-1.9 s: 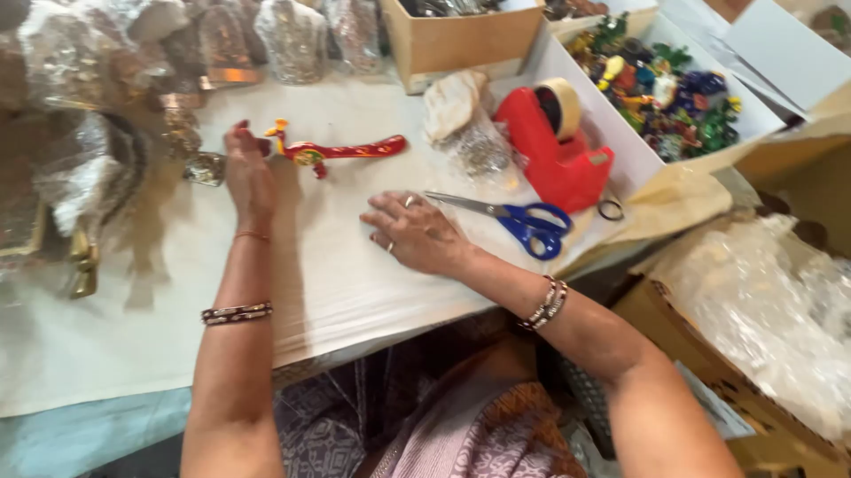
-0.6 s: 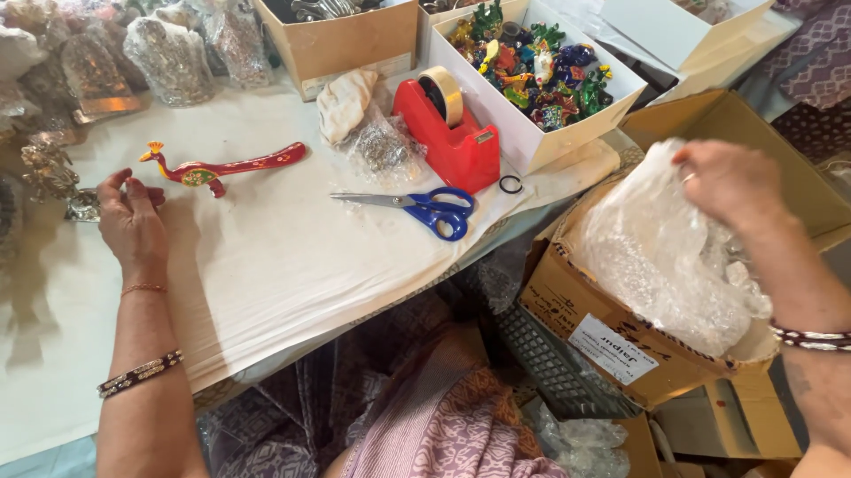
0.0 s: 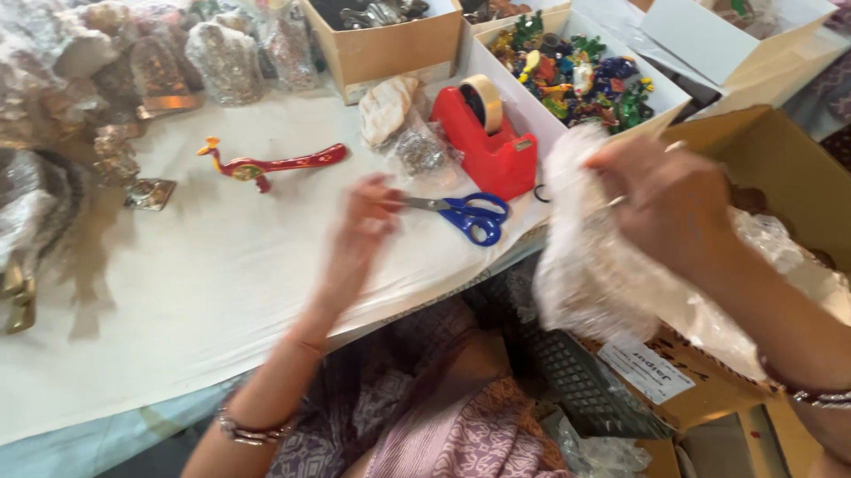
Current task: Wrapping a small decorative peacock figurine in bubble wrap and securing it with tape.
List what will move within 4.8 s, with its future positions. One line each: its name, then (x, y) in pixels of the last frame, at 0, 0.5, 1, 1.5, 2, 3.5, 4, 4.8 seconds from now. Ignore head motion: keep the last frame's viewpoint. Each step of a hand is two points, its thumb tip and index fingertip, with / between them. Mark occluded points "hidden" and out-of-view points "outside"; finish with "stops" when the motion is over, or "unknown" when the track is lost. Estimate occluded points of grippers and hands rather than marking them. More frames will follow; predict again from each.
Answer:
sheet of clear bubble wrap: (589, 246) (475, 293) (394, 264) (322, 222) (306, 230) (299, 250) (312, 247) (299, 253)
left hand: (396, 221)/(391, 189) (398, 261)/(407, 228) (361, 223)/(371, 237) (304, 168)/(249, 130) (298, 181)/(260, 150) (279, 183)/(267, 161) (292, 181)/(269, 160) (279, 183)/(270, 179)
right hand: (597, 170)/(591, 162) (539, 207)/(518, 195) (413, 222)/(409, 190) (327, 147)/(344, 151) (314, 147)/(317, 143) (300, 173)/(305, 168) (317, 149)/(326, 149) (300, 176)/(290, 162)

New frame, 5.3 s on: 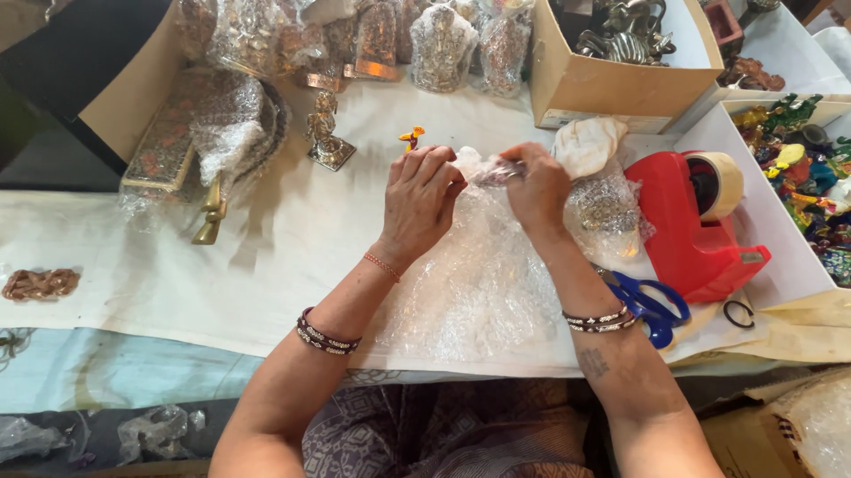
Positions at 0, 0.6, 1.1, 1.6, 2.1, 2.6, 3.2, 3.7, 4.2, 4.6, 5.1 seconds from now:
sheet of clear bubble wrap: (472, 266) (473, 269) (477, 277) (464, 262) (454, 241) (438, 232) (427, 230) (440, 237) (438, 233) (414, 207) (423, 205)
blue-handled scissors: (620, 285) (620, 285) (620, 285) (620, 285) (620, 285) (620, 285) (609, 277) (613, 290) (530, 192) (499, 165) (516, 164)
red peacock figurine: (418, 145) (418, 145) (418, 145) (418, 145) (418, 145) (418, 145) (418, 145) (418, 145) (418, 145) (456, 182) (447, 173)
left hand: (462, 183)/(456, 181) (462, 182)/(456, 175) (473, 194)/(460, 193) (458, 174)/(445, 172) (454, 169)/(448, 159) (452, 171)/(456, 150) (457, 168)/(458, 154) (471, 190)/(466, 159) (458, 179)/(459, 153) (425, 149)/(417, 135) (416, 155)/(400, 140)
right hand: (507, 165)/(503, 157) (482, 175)/(487, 160) (501, 181)/(490, 169) (484, 175)/(489, 161) (486, 167)/(501, 158) (455, 212)/(459, 171) (639, 301)/(640, 279) (638, 334)/(636, 289) (525, 232)/(529, 196) (500, 198)/(498, 162) (502, 192)/(517, 159)

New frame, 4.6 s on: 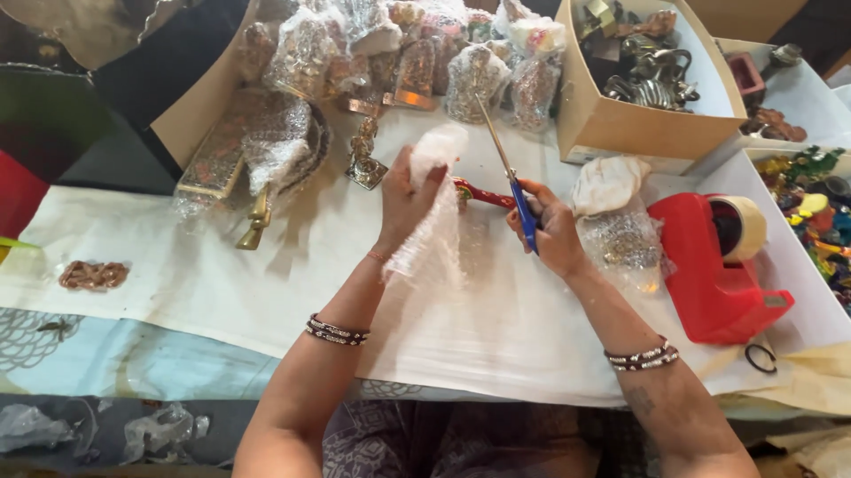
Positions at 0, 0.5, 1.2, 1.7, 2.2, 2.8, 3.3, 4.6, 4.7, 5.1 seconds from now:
sheet of clear bubble wrap: (431, 219) (440, 218) (425, 191) (400, 217) (391, 218) stops
blue-handled scissors: (515, 183) (532, 184) (524, 182) (501, 206) stops
red peacock figurine: (473, 193) (469, 187) (487, 143) stops
left hand: (445, 165)/(438, 152) (436, 171)/(422, 156) (416, 142)/(392, 125) (414, 151)/(425, 152) (422, 153)/(425, 154) (429, 153)/(429, 151) (434, 159)/(432, 154) (422, 156)/(431, 152) (423, 154)/(432, 149) (432, 153)/(438, 150)
right hand: (514, 216)/(514, 182) (516, 210)/(532, 180) (513, 217)/(525, 183) (501, 245)/(499, 209) (502, 243)/(495, 212) (504, 241)/(495, 212) (500, 244)/(497, 210) (505, 245)/(492, 216) stops

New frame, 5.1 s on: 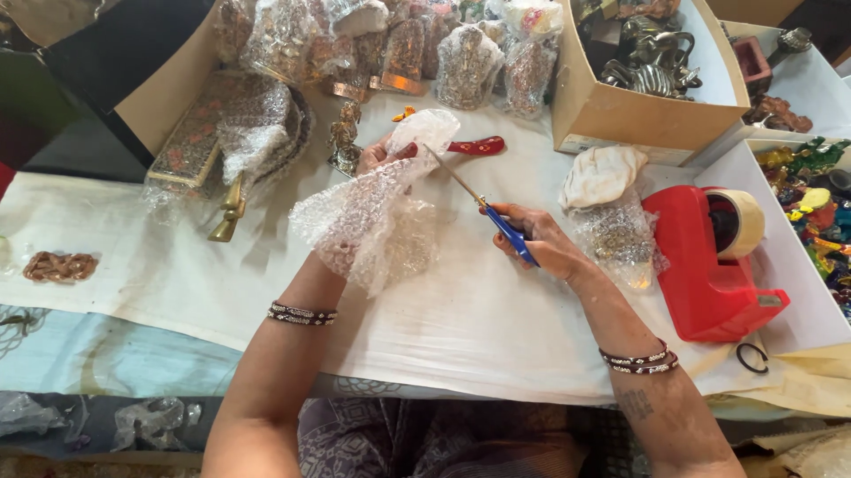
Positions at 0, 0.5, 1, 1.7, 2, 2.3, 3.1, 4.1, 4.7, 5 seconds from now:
sheet of clear bubble wrap: (372, 210) (366, 210) (369, 213) (371, 215) (367, 220) (371, 226) (380, 219) (381, 219) (386, 223) (387, 223)
left hand: (417, 145)/(424, 141) (416, 150)/(424, 141) (417, 165)/(427, 152) (412, 145)/(426, 148) (411, 148)/(422, 152) (417, 157)/(426, 163) (418, 148)/(419, 157) (416, 145)/(416, 145) (431, 158)/(439, 139) (432, 160)/(439, 148)

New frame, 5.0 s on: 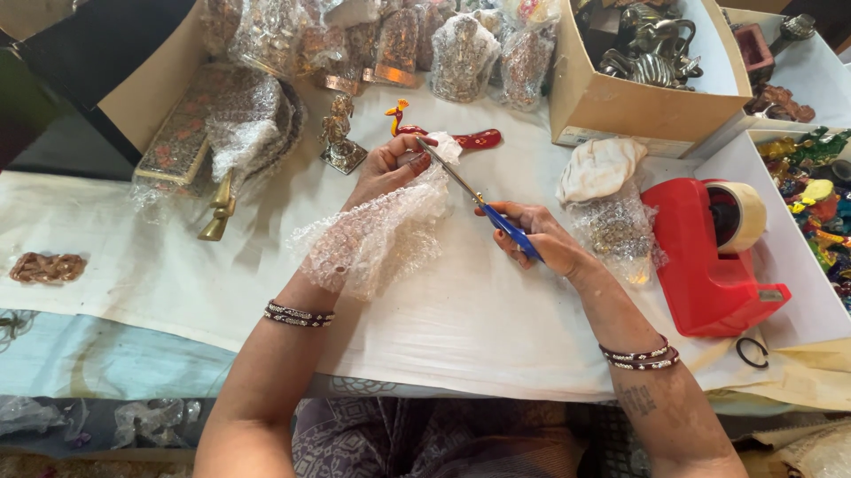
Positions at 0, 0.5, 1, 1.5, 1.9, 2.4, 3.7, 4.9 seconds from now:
sheet of clear bubble wrap: (383, 223) (378, 219) (381, 221) (261, 275) (181, 328) (418, 225) (468, 223) (484, 231)
blue-handled scissors: (483, 204) (531, 167) (542, 178) (535, 177) (534, 174) (541, 173) stops
left hand: (428, 159)/(434, 146) (421, 153)/(424, 146) (429, 160)/(434, 152) (297, 203)/(297, 186) (183, 211)/(157, 195) (449, 151)/(453, 138) (484, 197)/(464, 142) (449, 182)/(442, 172)
right hand: (502, 242)/(478, 213) (514, 197)/(537, 161) (546, 203)/(554, 174) (539, 204)/(552, 174) (538, 203)/(552, 172) (551, 197)/(556, 177) (524, 212)/(517, 196) (536, 183)/(522, 185)

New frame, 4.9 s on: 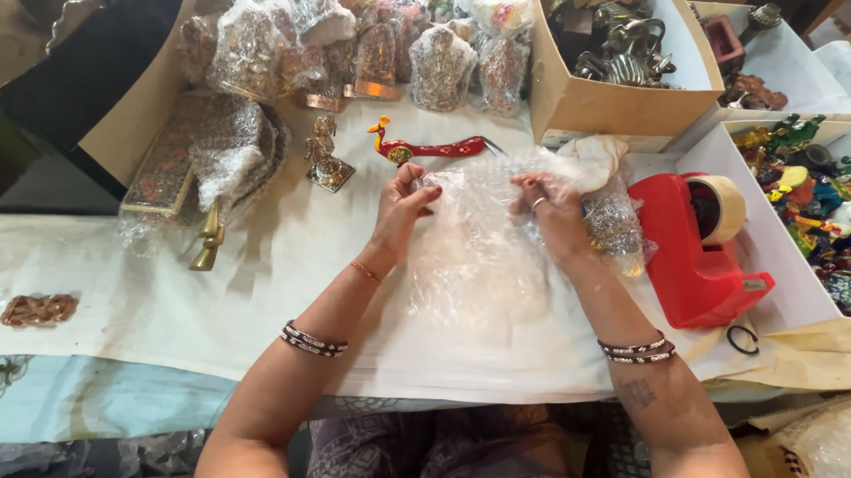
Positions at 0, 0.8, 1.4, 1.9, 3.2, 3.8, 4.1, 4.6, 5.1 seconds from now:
sheet of clear bubble wrap: (476, 232) (472, 234) (474, 238) (480, 232) (444, 213) (460, 236) (468, 241) (459, 260) (448, 259)
blue-handled scissors: (521, 169) (521, 169) (521, 169) (521, 169) (536, 179) (544, 180) stops
left hand: (439, 187)/(431, 177) (481, 246)/(478, 215) (458, 263)/(454, 239) (489, 266)/(496, 223) (462, 231)/(457, 195) (495, 264)/(485, 212) (489, 248)/(470, 225) (486, 274)/(483, 220) (420, 173)/(409, 146)
right hand: (524, 182)/(511, 184) (558, 172)/(573, 160) (500, 219)/(503, 195) (575, 168)/(574, 156) (538, 214)/(542, 183) (522, 201)/(514, 193) (576, 173)/(569, 166) (505, 208)/(509, 200) (473, 236)/(479, 210)

